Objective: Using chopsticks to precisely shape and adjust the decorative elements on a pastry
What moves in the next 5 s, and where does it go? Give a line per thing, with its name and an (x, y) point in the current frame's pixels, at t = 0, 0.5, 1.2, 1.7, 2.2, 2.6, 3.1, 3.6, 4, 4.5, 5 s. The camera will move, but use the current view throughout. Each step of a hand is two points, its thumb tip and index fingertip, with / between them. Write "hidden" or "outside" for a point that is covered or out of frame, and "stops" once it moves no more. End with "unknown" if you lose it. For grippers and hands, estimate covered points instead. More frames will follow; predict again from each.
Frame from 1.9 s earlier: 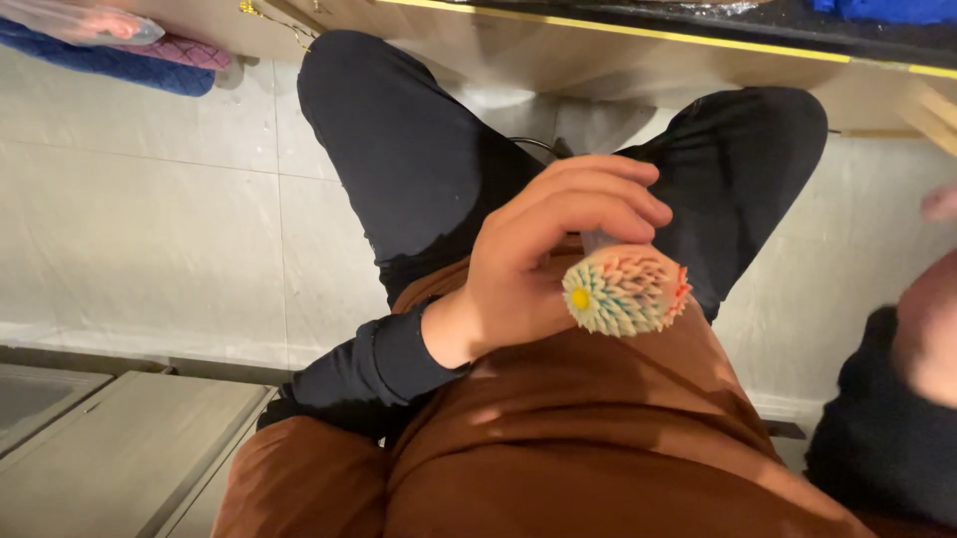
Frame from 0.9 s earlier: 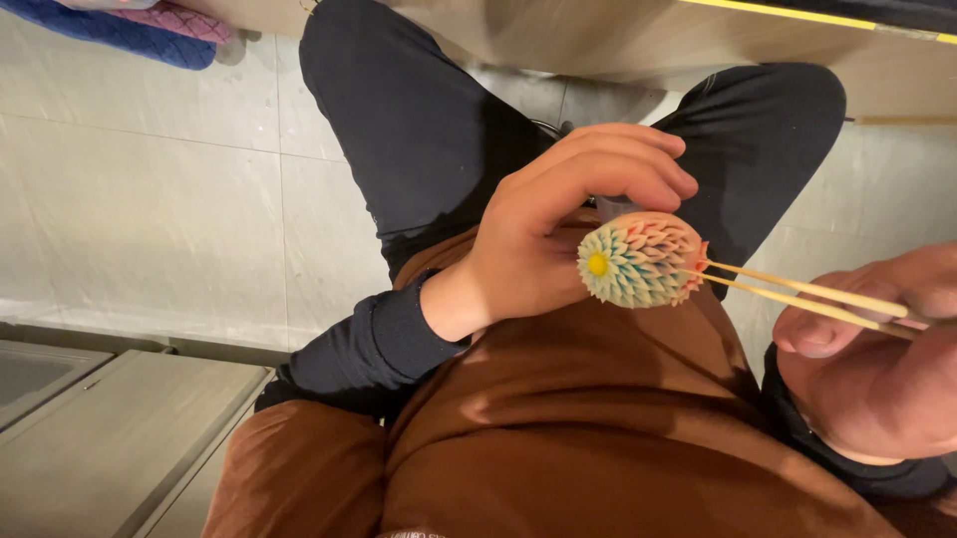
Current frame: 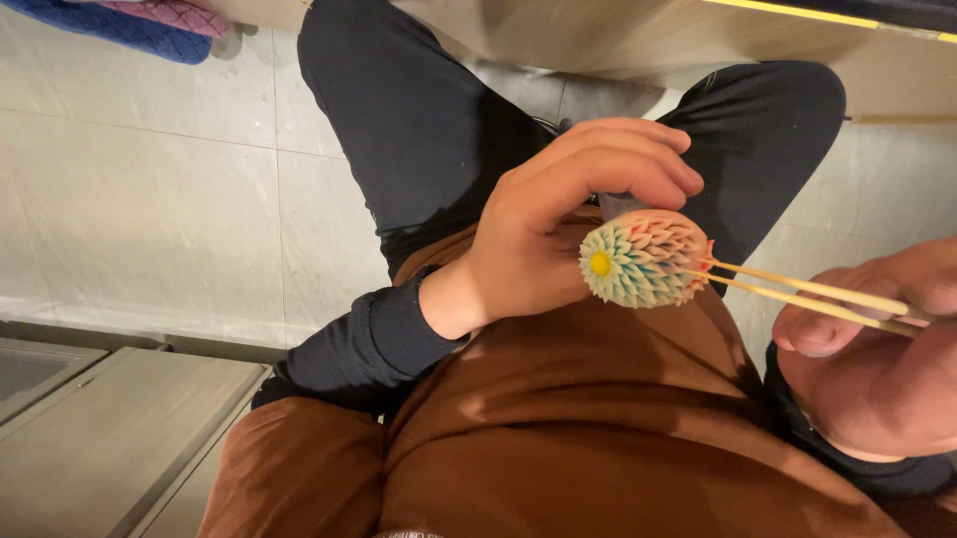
flower-shaped pastry on clear holder: (644, 259) (644, 261) (640, 247) (638, 257) (645, 273) (645, 272) (645, 269) (645, 272) (646, 273) (648, 278) (652, 279)
pair of wooden chopsticks: (831, 300) (821, 299) (848, 398) (829, 390) (854, 309) (836, 297) (831, 293) (826, 292) (826, 295) (827, 305) (840, 313)
left hand: (674, 253)/(676, 202) (670, 249)/(672, 205) (671, 230)/(647, 178) (673, 231)/(644, 191) (681, 235)/(653, 205) (682, 237)/(655, 205) (680, 235)/(652, 204) (677, 242)/(653, 208) (681, 241)/(656, 207) (684, 249)/(662, 209) (687, 252)/(665, 211)
right hand: (933, 293)/(869, 329) (956, 303)/(832, 342) (782, 379)/(734, 371) (844, 384)/(797, 344) (869, 332)/(911, 340) (802, 318)/(868, 344) (912, 265)/(844, 358) (880, 277)/(869, 334) (912, 275)/(866, 348) (909, 283)/(872, 359) (820, 299)/(873, 371)

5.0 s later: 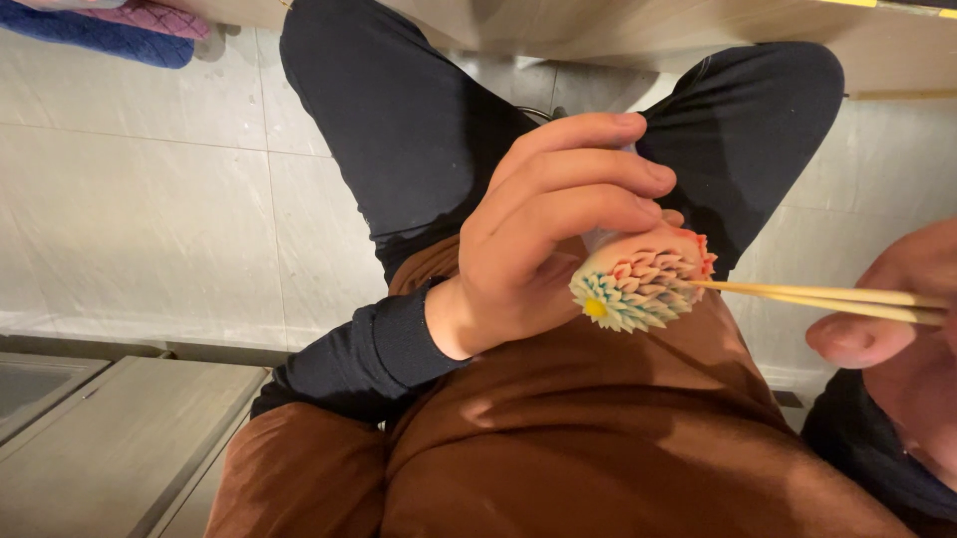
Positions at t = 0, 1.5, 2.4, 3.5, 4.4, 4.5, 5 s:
flower-shaped pastry on clear holder: (641, 278) (643, 295) (637, 296) (638, 312) stops
pair of wooden chopsticks: (837, 299) (853, 312) (839, 311) (850, 325) (836, 318) stops
left hand: (677, 249)/(653, 207) (681, 282)/(664, 230) (685, 283)/(661, 230) (679, 271)/(662, 248) (674, 272)/(659, 241) (679, 262)/(654, 244) (681, 270)/(656, 248)
right hand: (817, 285)/(872, 356) (956, 354)/(872, 372) (902, 354)/(864, 361) (812, 333)/(872, 373) (806, 318)/(857, 380) (813, 301)/(866, 375) (800, 319)/(862, 361)

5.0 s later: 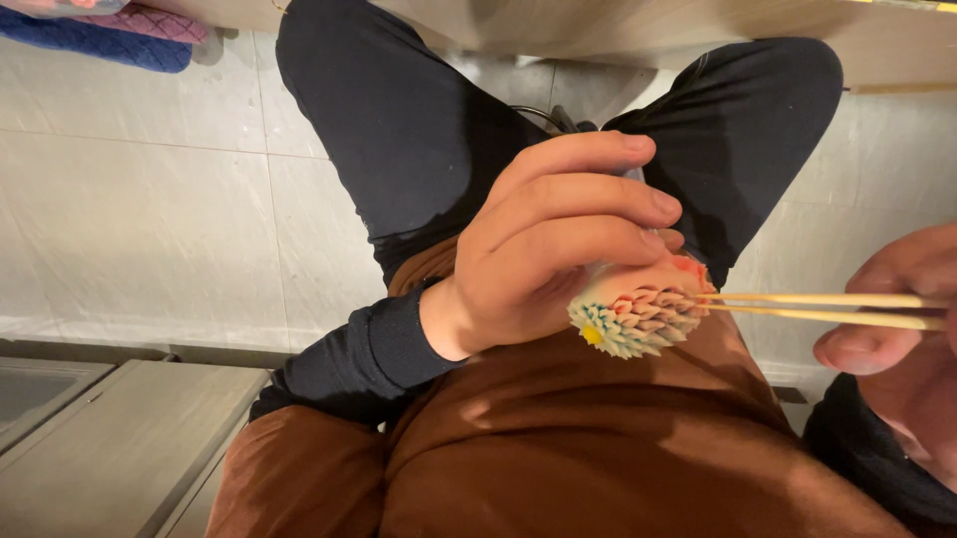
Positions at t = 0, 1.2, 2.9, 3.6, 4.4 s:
flower-shaped pastry on clear holder: (639, 305) (642, 303) (629, 261) (627, 259) (629, 269)
pair of wooden chopsticks: (837, 308) (841, 316) (848, 325) (819, 321) (866, 337)
left hand: (680, 261)/(654, 239) (675, 274)/(659, 238) (670, 252)/(643, 196) (664, 248)/(640, 193) (677, 254)/(639, 208)
right hand: (801, 311)/(863, 352) (849, 324)/(938, 341) (824, 352)/(864, 372) (831, 281)/(870, 378) (907, 388)/(874, 381)

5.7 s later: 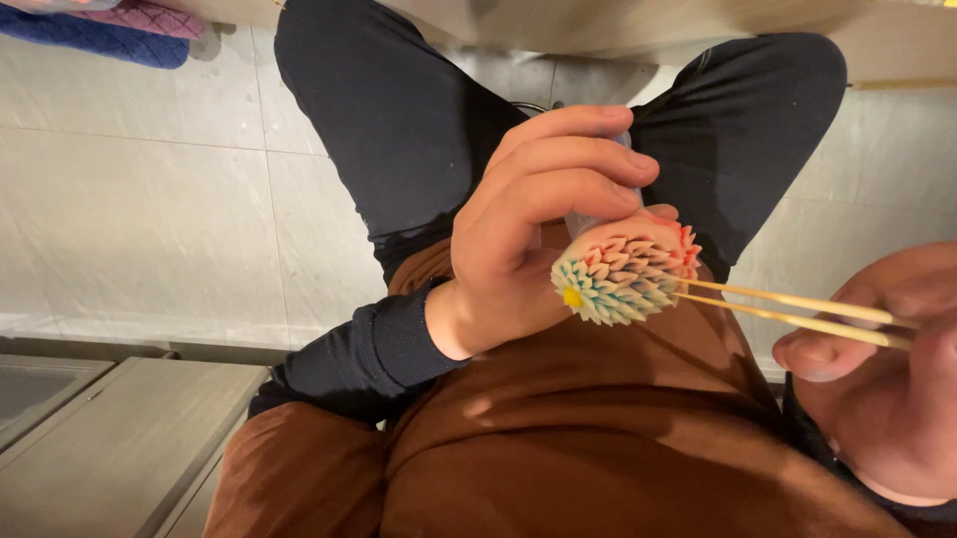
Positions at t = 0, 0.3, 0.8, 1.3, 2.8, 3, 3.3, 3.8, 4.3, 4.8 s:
flower-shaped pastry on clear holder: (625, 269) (624, 269) (627, 274) (627, 275) (624, 291) (624, 291) (624, 294) (625, 294) (625, 306) (626, 307)
pair of wooden chopsticks: (810, 314) (811, 314) (820, 317) (824, 318) (864, 337) (842, 337) (836, 338) (830, 330) (848, 338) (841, 337)
left hand: (665, 224)/(627, 203) (666, 225)/(625, 201) (669, 224)/(631, 206) (668, 223)/(635, 205) (674, 277)/(641, 231) (671, 276)/(640, 231) (669, 280)/(643, 233) (676, 278)/(640, 233) (670, 269)/(644, 239) (669, 265)/(639, 236)
right hand: (863, 281)/(815, 361) (808, 285)/(849, 351) (861, 293)/(841, 369) (848, 289)/(843, 352) (884, 384)/(884, 375) (867, 395)/(845, 388) (942, 403)/(862, 382) (929, 340)/(871, 386) (874, 382)/(880, 397) (793, 361)/(846, 382)

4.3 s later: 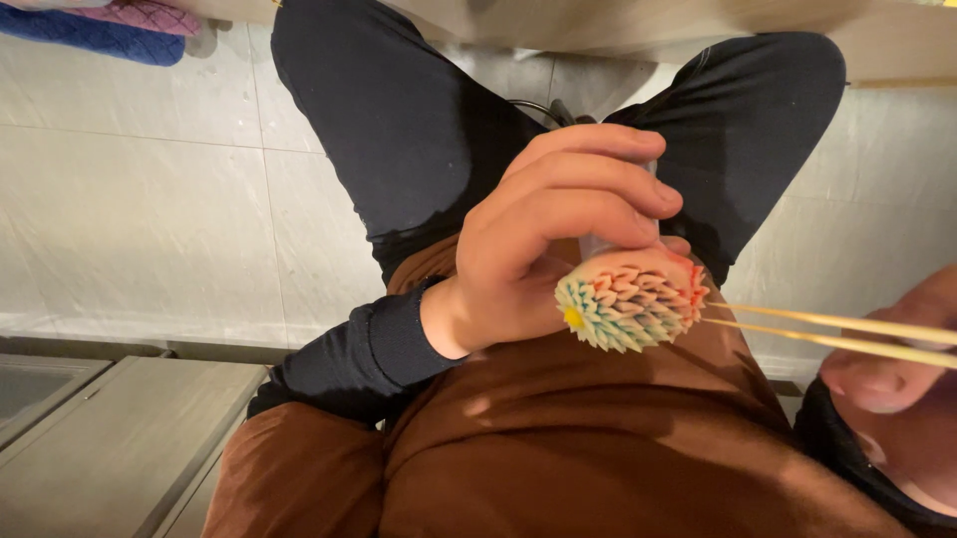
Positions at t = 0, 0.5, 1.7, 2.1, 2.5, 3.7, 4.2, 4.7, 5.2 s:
flower-shaped pastry on clear holder: (631, 299) (632, 300) (635, 302) (637, 300) (634, 301) (601, 268) (624, 320) (615, 331) (611, 336)
pair of wooden chopsticks: (852, 333) (846, 331) (839, 328) (839, 328) (843, 332) outside (874, 199) (783, 339) (791, 328)
left hand: (677, 262)/(651, 231) (676, 258)/(646, 228) (680, 258)/(649, 230) (682, 259)/(651, 226) (681, 253)/(650, 230) (651, 262)/(620, 212) (656, 302)/(665, 268) (652, 324)/(653, 282) (646, 320)/(651, 278)
right hand: (879, 377)/(883, 391) (797, 356)/(850, 377) (832, 310)/(876, 380) (947, 332)/(868, 383) (803, 340)/(851, 390) outside unknown

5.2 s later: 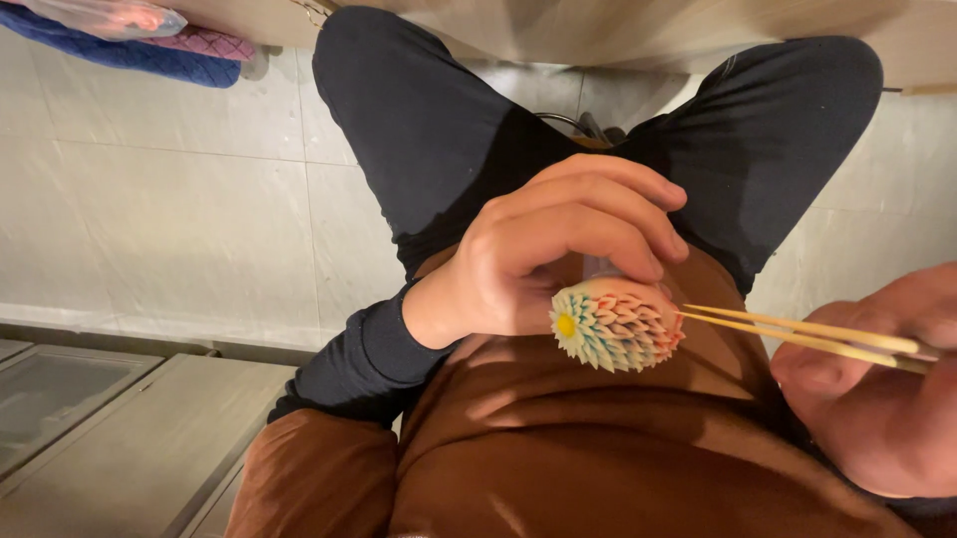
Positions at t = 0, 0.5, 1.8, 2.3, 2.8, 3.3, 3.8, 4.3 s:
flower-shaped pastry on clear holder: (616, 324) (613, 320) (602, 318) (600, 315) (602, 304) (605, 304) (624, 311) (628, 311)
pair of wooden chopsticks: (822, 338) (813, 336) (838, 340) (845, 330) (849, 308) (866, 288) (851, 299) (835, 299)
left hand: (649, 309)/(655, 270) (654, 310)/(650, 267) (660, 306)/(632, 266) (654, 303)/(629, 259) (651, 291)/(629, 247) (652, 288)/(630, 249) (655, 292)/(652, 255) (658, 291)/(660, 256)
right hand: (832, 346)/(884, 367) (835, 321)/(900, 347) (851, 331)/(783, 353) (775, 300)/(746, 308) (776, 270)/(726, 312) (841, 304)/(832, 319) (816, 332)/(913, 354) (955, 267)/(915, 265)

